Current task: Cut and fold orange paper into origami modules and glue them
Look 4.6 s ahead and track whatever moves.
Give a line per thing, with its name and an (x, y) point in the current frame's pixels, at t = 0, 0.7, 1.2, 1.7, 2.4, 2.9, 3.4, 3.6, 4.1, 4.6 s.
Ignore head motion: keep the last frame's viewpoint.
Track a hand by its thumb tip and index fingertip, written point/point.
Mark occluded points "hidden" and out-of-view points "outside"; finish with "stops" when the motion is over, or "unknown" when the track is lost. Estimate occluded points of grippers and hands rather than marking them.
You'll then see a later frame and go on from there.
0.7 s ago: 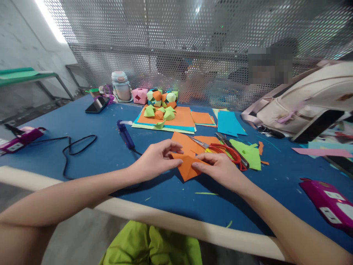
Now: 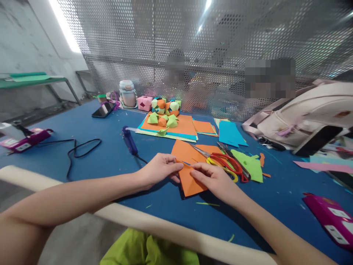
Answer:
creased orange paper square: (190, 180) (191, 179) (193, 174) (193, 172) (193, 173) (193, 173) (197, 182) (198, 188) (200, 188) (194, 171)
left hand: (188, 166)/(186, 170) (190, 161)/(187, 169) (195, 174)/(187, 180) (197, 178)/(187, 186) (199, 185)/(184, 187) (199, 186)/(183, 185) (195, 194)/(185, 193) (193, 201)/(185, 197) (195, 199)/(184, 195) (194, 185)/(182, 183)
right hand: (190, 172)/(187, 174) (192, 172)/(189, 174) (194, 167)/(193, 167) (195, 165)/(193, 164) (194, 166)/(193, 167) (194, 165)/(196, 172) (195, 165)/(196, 173) (193, 165)/(194, 173) (194, 163)/(198, 170) (188, 175)/(203, 177)

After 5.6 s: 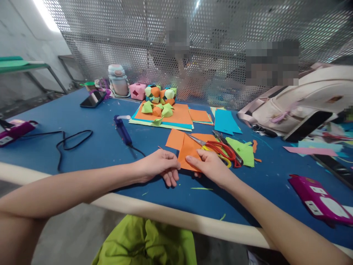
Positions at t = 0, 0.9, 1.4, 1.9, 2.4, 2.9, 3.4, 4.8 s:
creased orange paper square: (188, 155) (188, 145) (190, 151) (197, 170) (195, 169) (193, 165) (196, 172) (191, 165)
left hand: (185, 167)/(179, 170) (178, 153)/(174, 159) (180, 158)/(175, 163) (182, 173)/(179, 176) (182, 169)/(177, 172) (185, 170)/(180, 173) (185, 174)/(181, 177) (177, 166)/(174, 169)
right hand: (184, 159)/(193, 165) (206, 144)/(203, 147) (209, 148)/(207, 152) (197, 151)/(198, 151) (210, 135)/(210, 142) (193, 145)/(204, 160) (196, 139)/(202, 154) (195, 145)/(196, 150)

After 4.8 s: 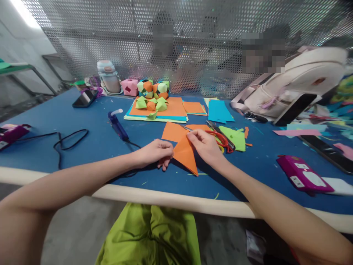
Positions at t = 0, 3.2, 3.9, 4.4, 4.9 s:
creased orange paper square: (185, 154) (169, 158) (164, 155) (167, 150) (172, 162)
left hand: (173, 156)/(170, 159) (170, 181)/(168, 180) (178, 224)/(178, 187) (173, 172)/(166, 173) (157, 136)/(163, 137)
right hand: (188, 134)/(190, 140) (180, 165)/(178, 171) (164, 145)/(166, 156) (170, 143)/(165, 143) (178, 151)/(164, 153)

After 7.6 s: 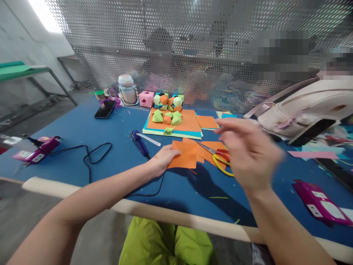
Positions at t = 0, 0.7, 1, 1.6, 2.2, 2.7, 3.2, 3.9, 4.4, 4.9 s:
creased orange paper square: (184, 155) (182, 154) (182, 156) (183, 158) (183, 159) (183, 161) (182, 160) (181, 162) (183, 163) (184, 167)
left hand: (184, 155)/(190, 149) (179, 148)/(181, 147) (178, 149)/(181, 147) (177, 149)/(182, 145) (178, 152)/(181, 150) (178, 149)/(179, 149) (179, 157)/(178, 151) (174, 154)/(176, 153) (181, 152)/(178, 149) (181, 155)/(187, 152)

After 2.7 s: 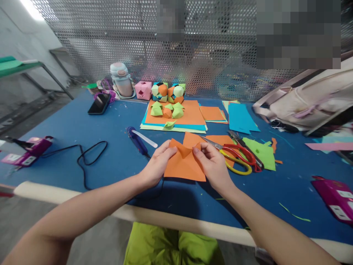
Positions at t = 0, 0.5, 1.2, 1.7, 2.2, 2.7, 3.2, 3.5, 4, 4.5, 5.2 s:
creased orange paper square: (185, 160) (184, 160) (183, 162) (185, 164) (187, 168) (187, 170) (181, 168) (183, 169) (183, 171) (183, 172) (181, 173)
left hand: (178, 147)/(180, 148) (181, 157)/(179, 149) (175, 153)/(177, 152) (183, 151)/(179, 147) (183, 155)/(190, 150) (185, 158)/(190, 157) (182, 155)/(186, 154) (183, 157)/(186, 154) (182, 160)/(183, 158) (178, 162)/(182, 161) (185, 164)/(184, 160)
right hand: (193, 148)/(194, 152) (194, 149)/(194, 152) (192, 151)/(192, 153) (191, 152)/(194, 154) (190, 155)/(190, 157) (190, 156)/(187, 161) (186, 164)/(184, 158) (191, 161)/(186, 160) (188, 160)/(185, 161) (192, 163)/(182, 164) (188, 168)/(182, 167)

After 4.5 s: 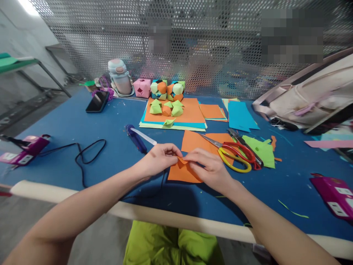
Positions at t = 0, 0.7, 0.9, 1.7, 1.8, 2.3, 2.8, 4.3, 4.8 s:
left hand: (177, 160)/(182, 159) (185, 162)/(183, 158) (186, 159)/(183, 156) (184, 160)/(184, 157) (185, 162)/(183, 158) (181, 159)/(181, 157) stops

